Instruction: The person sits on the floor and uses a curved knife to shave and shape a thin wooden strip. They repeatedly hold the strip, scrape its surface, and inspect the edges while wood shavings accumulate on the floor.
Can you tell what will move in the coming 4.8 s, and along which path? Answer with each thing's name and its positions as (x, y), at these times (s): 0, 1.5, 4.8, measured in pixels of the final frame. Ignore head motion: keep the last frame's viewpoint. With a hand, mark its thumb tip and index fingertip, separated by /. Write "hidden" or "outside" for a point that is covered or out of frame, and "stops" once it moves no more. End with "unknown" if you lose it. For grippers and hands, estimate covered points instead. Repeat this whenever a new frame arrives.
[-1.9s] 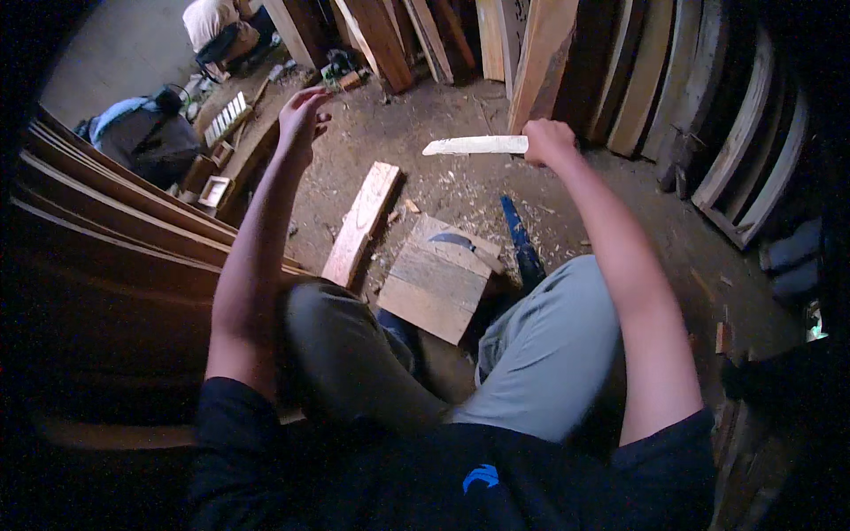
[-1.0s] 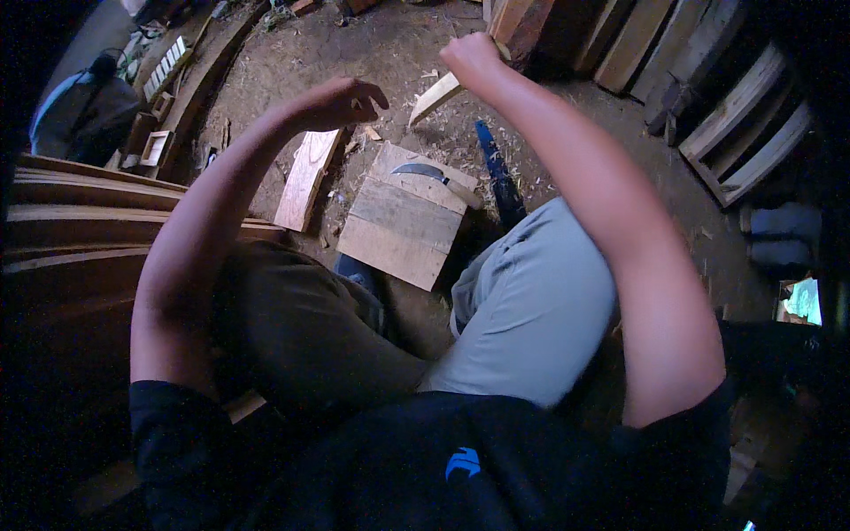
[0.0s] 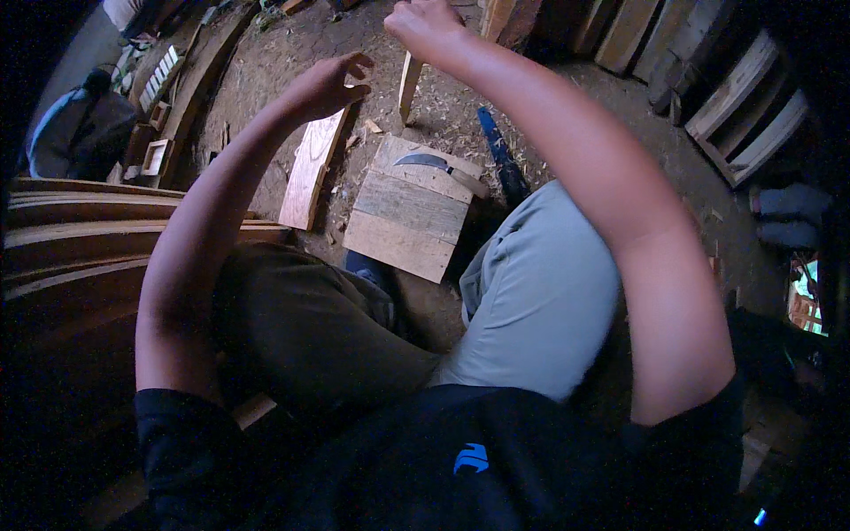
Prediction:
pointed pale wooden strip: (410, 74) (400, 81) (386, 88)
left hand: (365, 88)/(369, 64) (394, 68)/(390, 43) (403, 51)/(395, 53)
right hand: (404, 38)/(408, 32) (392, 32)/(385, 1) outside

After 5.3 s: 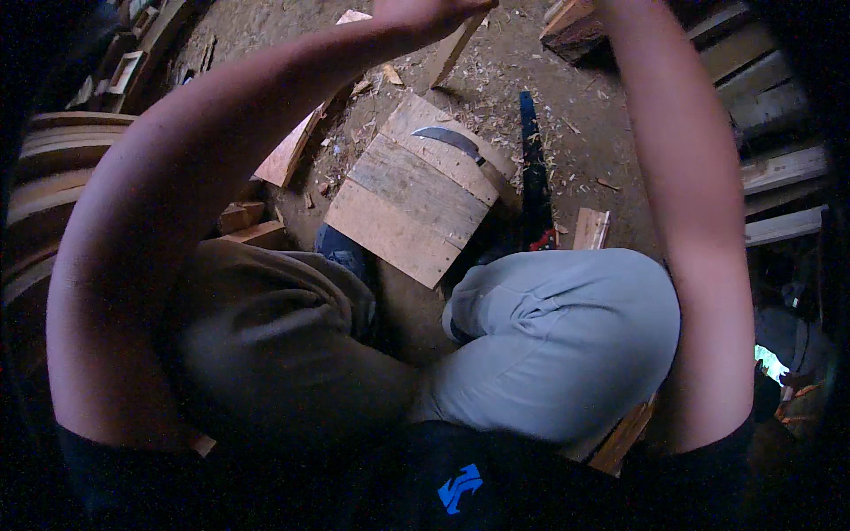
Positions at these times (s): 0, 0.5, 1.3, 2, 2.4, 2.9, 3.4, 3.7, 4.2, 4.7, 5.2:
pointed pale wooden strip: (456, 42) (433, 36) (447, 11) (452, 5) (439, 6) (436, 7) (434, 4) (425, 8) (427, 6) (457, 3) (442, 9)
left hand: outside outside outside outside outside outside outside outside outside outside (459, 5)/outside

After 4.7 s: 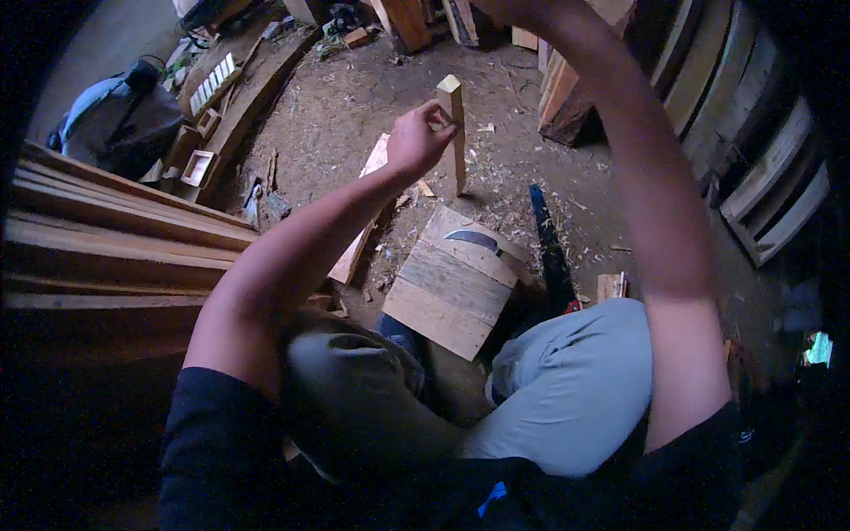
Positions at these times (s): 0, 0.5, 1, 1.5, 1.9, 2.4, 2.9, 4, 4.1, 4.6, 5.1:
left hand: (454, 128)/(439, 120) (457, 135)/(445, 126) (449, 136)/(439, 126) (452, 135)/(442, 127) (448, 132)/(436, 131) (452, 134)/(443, 130) (458, 130)/(449, 130) (446, 138)/(437, 124) (445, 140)/(435, 125) (438, 152)/(431, 127) (442, 153)/(441, 134)
right hand: outside (347, 13)/outside (365, 56)/(373, 36) (361, 27)/(375, 15) (374, 57)/(383, 50) (377, 54)/(393, 40) (361, 27)/outside (388, 55)/(391, 43) (390, 52)/(395, 45) (411, 49)/(423, 63) (423, 90)/(430, 92)

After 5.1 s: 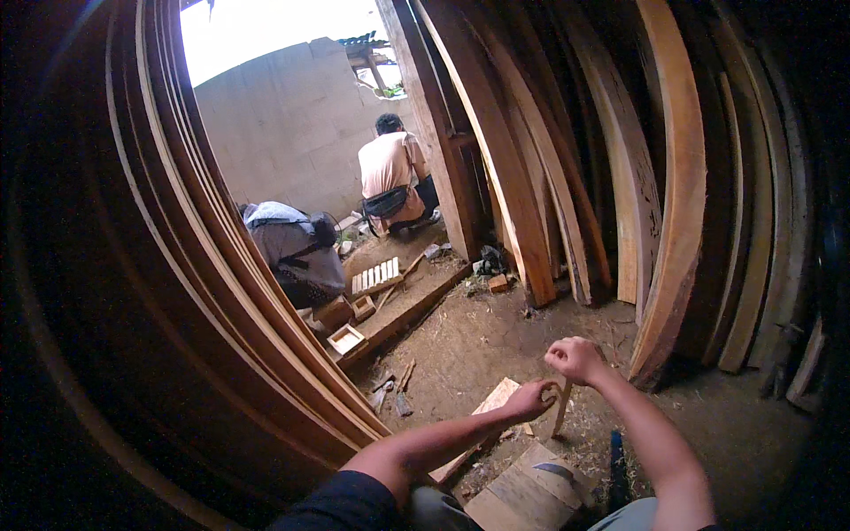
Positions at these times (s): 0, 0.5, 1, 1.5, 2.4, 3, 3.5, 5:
pointed pale wooden strip: (564, 396) (570, 394) (559, 400) (569, 395) (550, 400) (595, 303) (589, 346) (549, 380)
left hand: (554, 400)/(557, 385) (533, 405)/(538, 396) (540, 409)/(542, 402) (540, 407)/(541, 398) (532, 400)/(530, 389) (508, 373)/(500, 364) (507, 345)/(502, 334) (485, 347)/(482, 345)
right hand: (552, 354)/(557, 354) (572, 359)/(580, 350) (561, 363)/(566, 358) (578, 351)/(586, 349) (543, 361)/(544, 357) (636, 262)/(648, 273) (657, 329)/(660, 337) (606, 410)/(612, 398)

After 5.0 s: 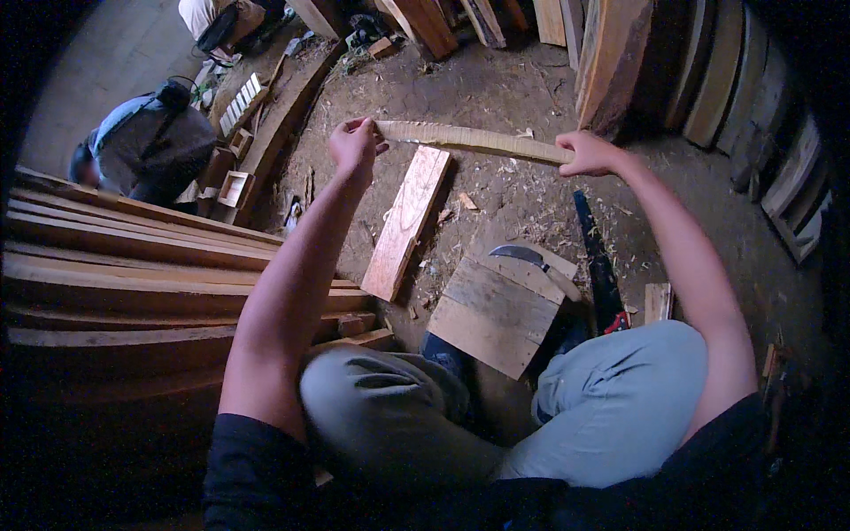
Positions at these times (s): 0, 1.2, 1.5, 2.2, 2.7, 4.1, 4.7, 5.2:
pointed pale wooden strip: (471, 139) (508, 173) (506, 174) (508, 161) (507, 154) (491, 179) (482, 188) (498, 217)
left hand: (369, 121)/(366, 121) (387, 140)/(384, 139) (384, 142)/(379, 137) (389, 144)/(386, 141) (396, 142)/(393, 138) (413, 135)/(409, 122) (409, 139)/(405, 125) (422, 144)/(424, 122)
right hand: (562, 172)/(565, 155) (563, 189)/(562, 172) (564, 188)/(562, 169) (561, 177)/(563, 153) (559, 164)/(552, 136) (464, 122)/(454, 64) (445, 157)/(424, 105) (443, 162)/(445, 127)

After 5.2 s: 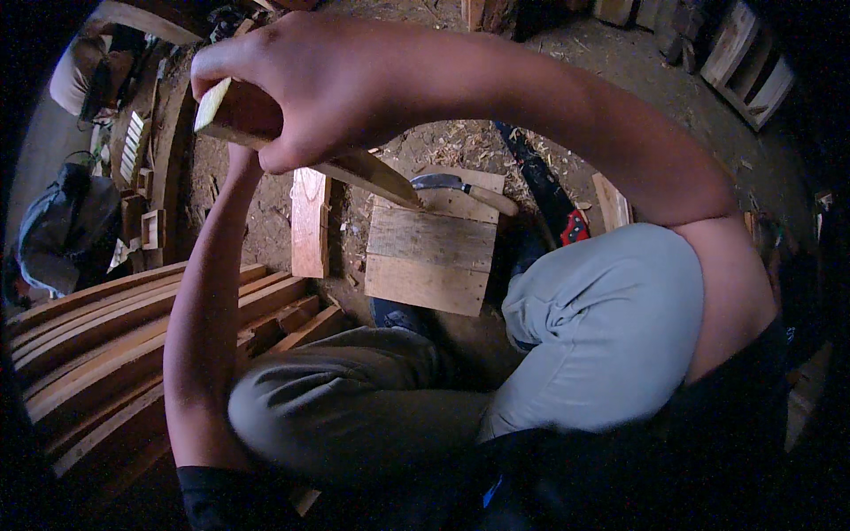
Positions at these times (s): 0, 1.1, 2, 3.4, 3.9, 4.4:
pointed pale wooden strip: (332, 159) (344, 196) hidden (294, 186) (298, 180) (302, 157)
left hand: (282, 107)/(279, 84) (244, 145)/(245, 130) (268, 162)/(269, 148) (361, 218)/(366, 203) (373, 239)/(375, 225) (371, 217)/(366, 209)
right hand: (230, 130)/(229, 89) (217, 228)/(198, 217) (216, 206)/(220, 198) (278, 36)/(299, 92) (288, 40)/(304, 100) (299, 2)/(306, 67)

